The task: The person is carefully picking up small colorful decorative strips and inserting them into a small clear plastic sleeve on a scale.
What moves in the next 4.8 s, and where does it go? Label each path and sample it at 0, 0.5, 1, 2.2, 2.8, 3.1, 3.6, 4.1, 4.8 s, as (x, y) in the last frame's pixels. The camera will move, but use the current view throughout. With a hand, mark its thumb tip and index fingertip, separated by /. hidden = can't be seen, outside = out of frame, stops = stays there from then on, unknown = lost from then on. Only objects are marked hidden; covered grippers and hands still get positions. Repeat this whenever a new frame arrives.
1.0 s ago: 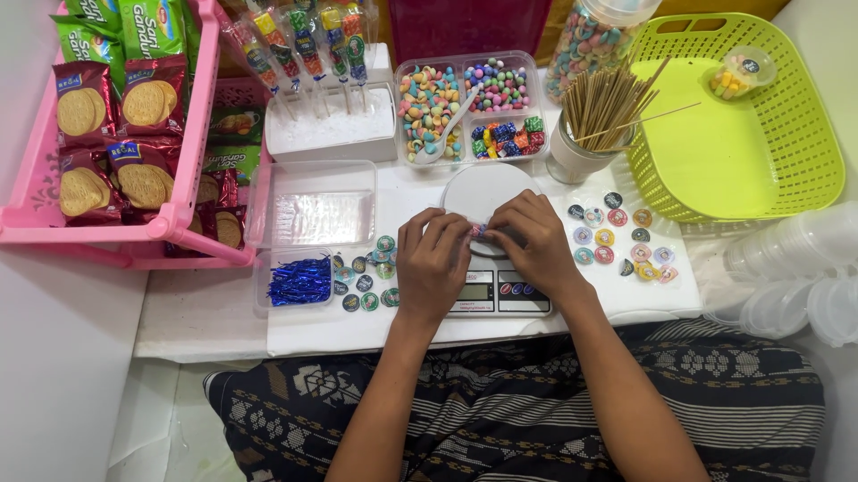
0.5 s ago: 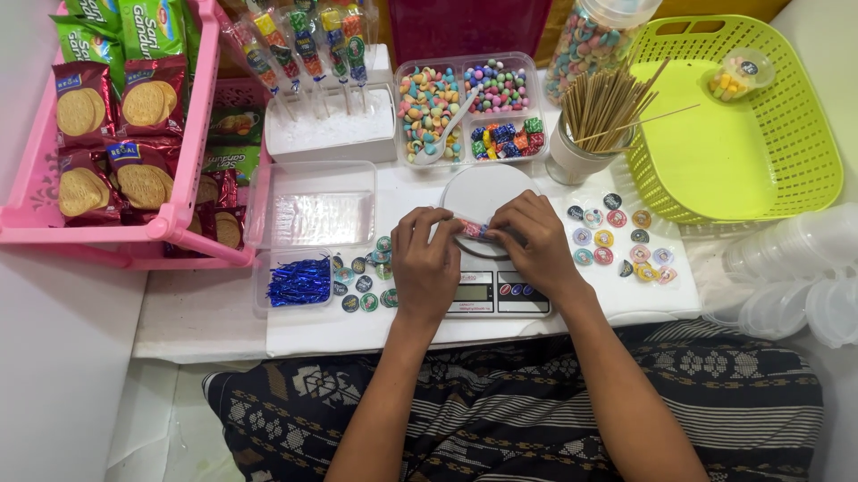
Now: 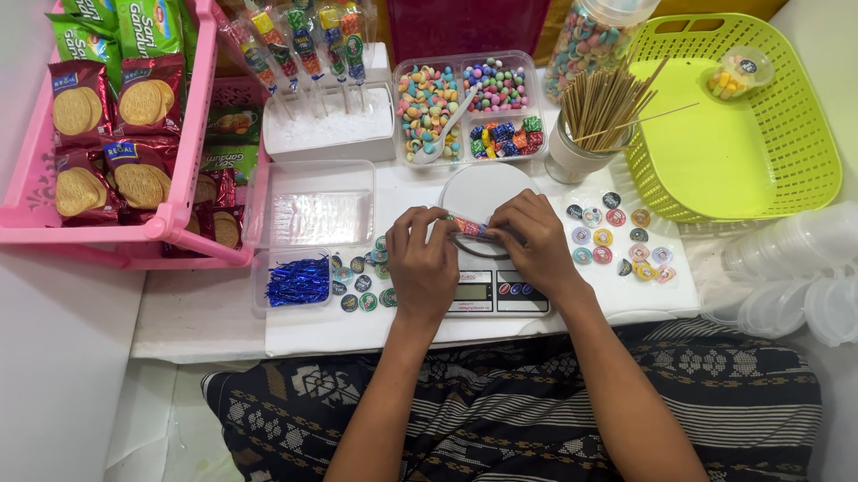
colorful candy skewer in clear plastic sleeve: (468, 228) (464, 223) (466, 222) (449, 234) (435, 237) (432, 235) (436, 238) stops
left hand: (443, 230)/(456, 231) (426, 227)/(441, 226) (434, 224)/(429, 218) (488, 247)/(480, 232) (466, 231)/(465, 229) (459, 229)/(460, 226) (466, 232)/(465, 229) stops
right hand: (479, 225)/(489, 229) (483, 222)/(492, 229) (488, 219)/(496, 228) (480, 238)/(484, 243) (471, 248)/(471, 246) (468, 242)/(463, 247) (470, 241)/(470, 247) (482, 227)/(472, 236) (479, 229)/(477, 238)

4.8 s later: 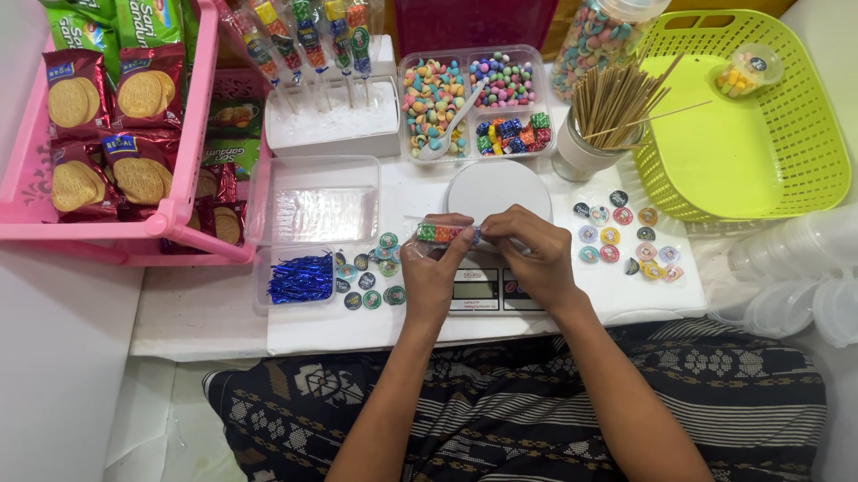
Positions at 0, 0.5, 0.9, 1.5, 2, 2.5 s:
colorful candy skewer in clear plastic sleeve: (444, 234) (470, 202) (469, 202) (467, 204) (470, 202) (478, 201)
blue metallic twist tie: hidden hidden hidden (281, 269) (275, 243) (428, 219)
left hand: (474, 230)/(471, 227) (401, 213)/(408, 202) (300, 281)/(297, 272) (281, 278)/(286, 266) (262, 259)/(261, 235) (424, 240)/(427, 218)
right hand: (482, 228)/(480, 237) (502, 210)/(502, 218) (500, 210)/(500, 220) (501, 210)/(500, 220) (503, 208)/(501, 218) (509, 206)/(509, 215)

